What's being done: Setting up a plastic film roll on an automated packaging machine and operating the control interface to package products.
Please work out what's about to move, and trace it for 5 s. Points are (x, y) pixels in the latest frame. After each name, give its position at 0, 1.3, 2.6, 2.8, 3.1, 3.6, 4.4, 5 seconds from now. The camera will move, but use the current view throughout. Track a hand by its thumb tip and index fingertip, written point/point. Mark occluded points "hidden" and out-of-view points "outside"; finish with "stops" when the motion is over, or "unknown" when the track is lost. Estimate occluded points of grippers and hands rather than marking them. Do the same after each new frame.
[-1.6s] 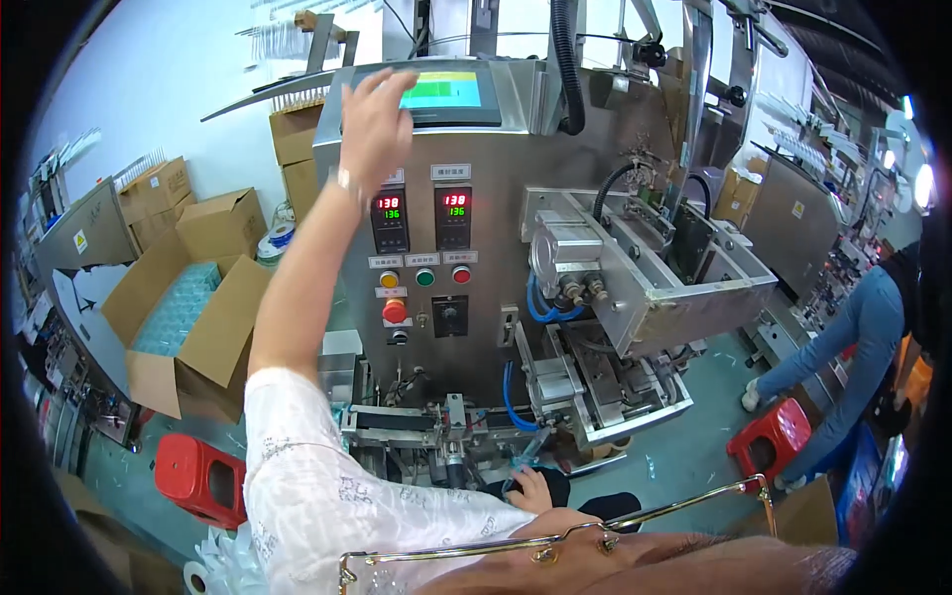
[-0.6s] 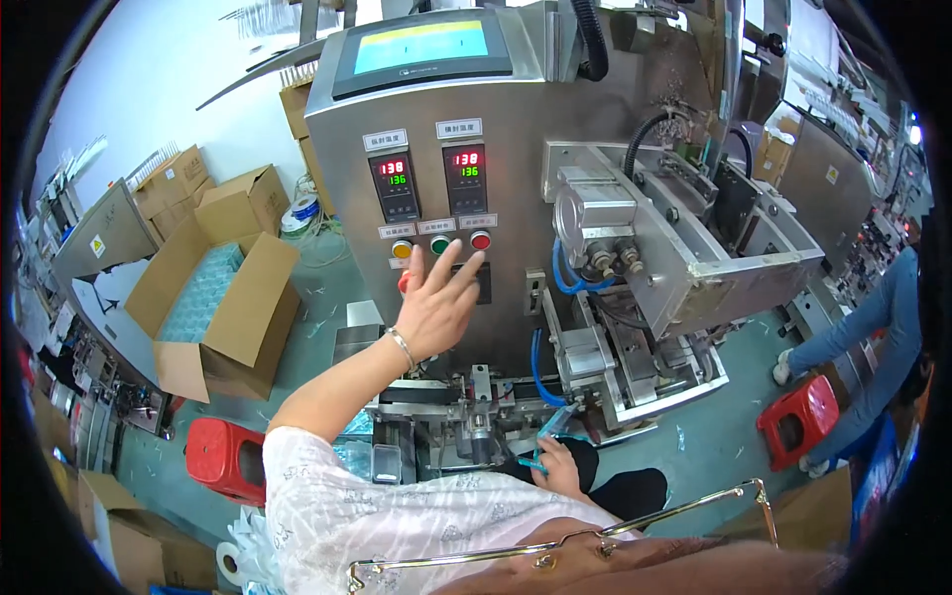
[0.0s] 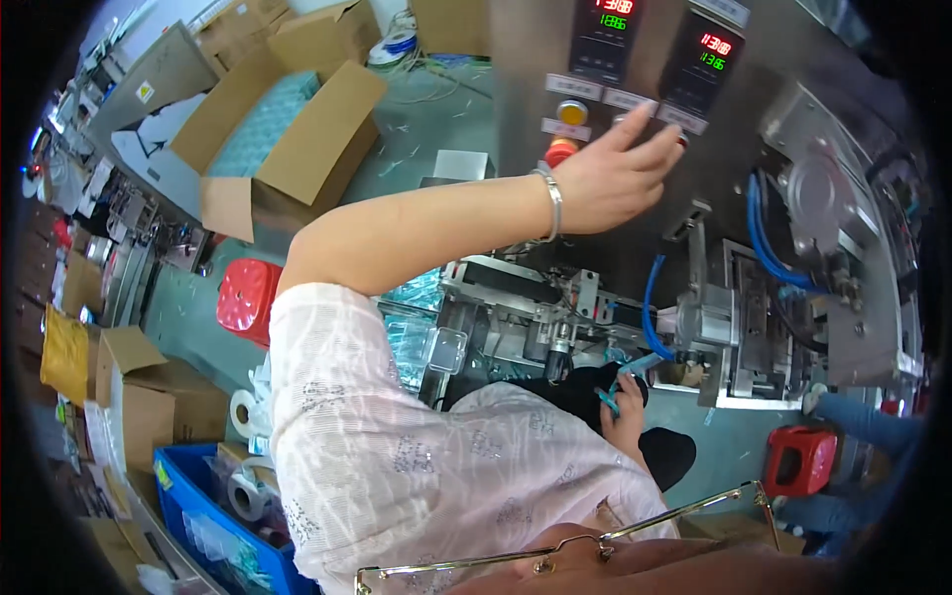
left hand: (636, 198)/(646, 181) (431, 271)/(436, 270) (402, 265)/(413, 260) (403, 268)/(409, 264) (430, 280)/(435, 261) (430, 271)/(440, 255) (443, 254)/(442, 243) (434, 282)/(443, 272)

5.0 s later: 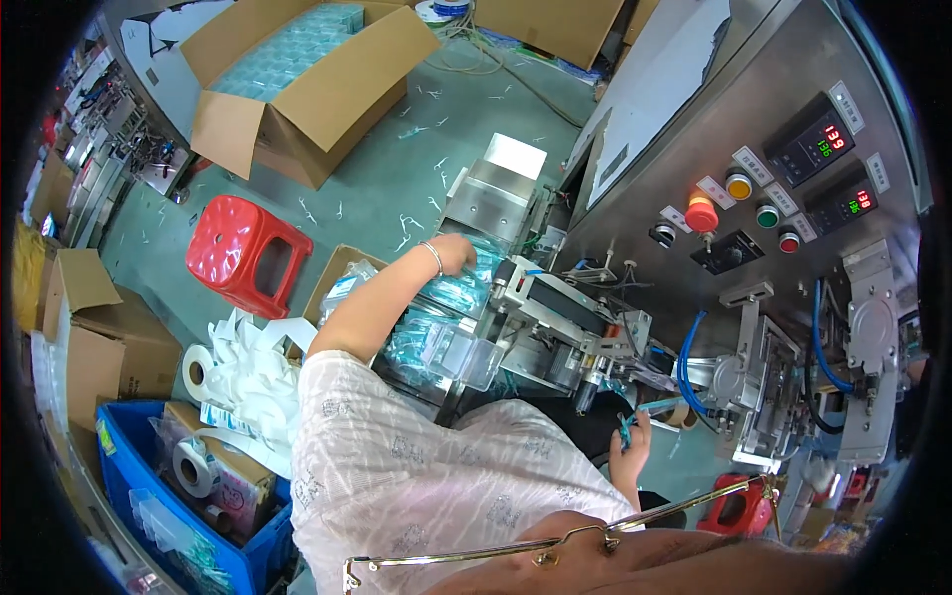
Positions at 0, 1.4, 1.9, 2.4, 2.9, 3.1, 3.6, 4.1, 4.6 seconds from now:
bunch of clear and teal plastic packets: (634, 419) (624, 392) (636, 383) (634, 384) (617, 380) (617, 436) hidden hidden hidden
left hand: (462, 270)/(472, 261) (668, 422)/(699, 414) (629, 461)/(646, 457) (628, 462)/(644, 458) (624, 464)/(636, 460) (630, 456)/(647, 442) (673, 395)/(685, 366) (686, 392)/(695, 376) (693, 386)/(700, 375)
right hand: (621, 433)/(630, 428) (607, 411)/(617, 407) (602, 402)/(614, 394) (603, 401)/(611, 398) (573, 420)/(582, 402) (600, 446)/(597, 438) (692, 515)/(691, 516) (668, 509)/(675, 509) (668, 507)/(676, 508)

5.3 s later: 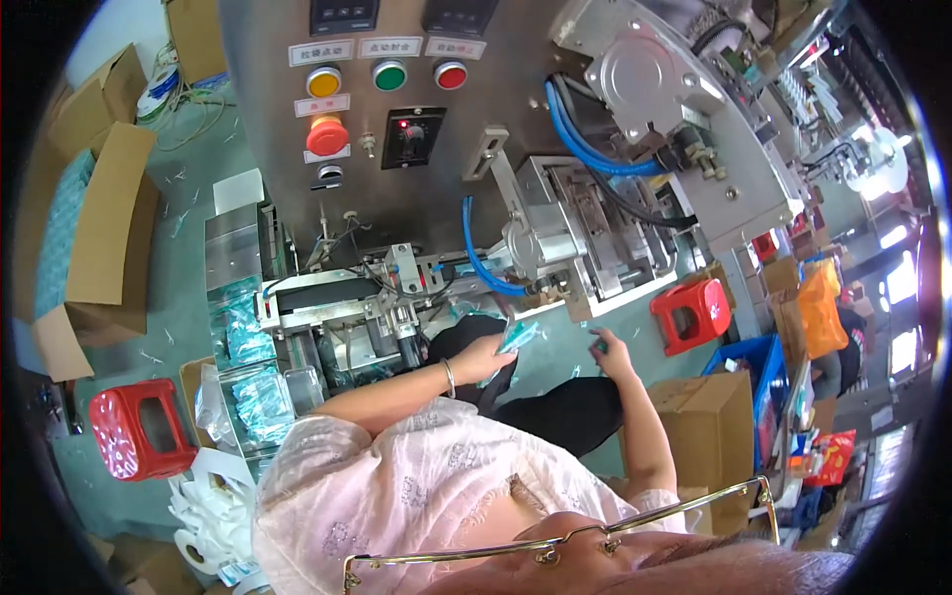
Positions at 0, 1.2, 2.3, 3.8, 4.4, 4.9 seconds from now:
bunch of clear and teal plastic packets: (599, 344) (521, 342) (732, 357) (527, 427) (644, 412) (770, 511)
left hand: (514, 356)/(513, 351) (521, 354)/(523, 328) (733, 350)/(734, 351) (465, 407)/(460, 404) (652, 397)/(644, 399) (776, 481)/(763, 500)
right hand: (595, 352)/(596, 331) (520, 338)/(525, 336) (721, 370)/(721, 361) (522, 434)/(518, 435) (649, 402)/(637, 397) (779, 511)/(772, 514)

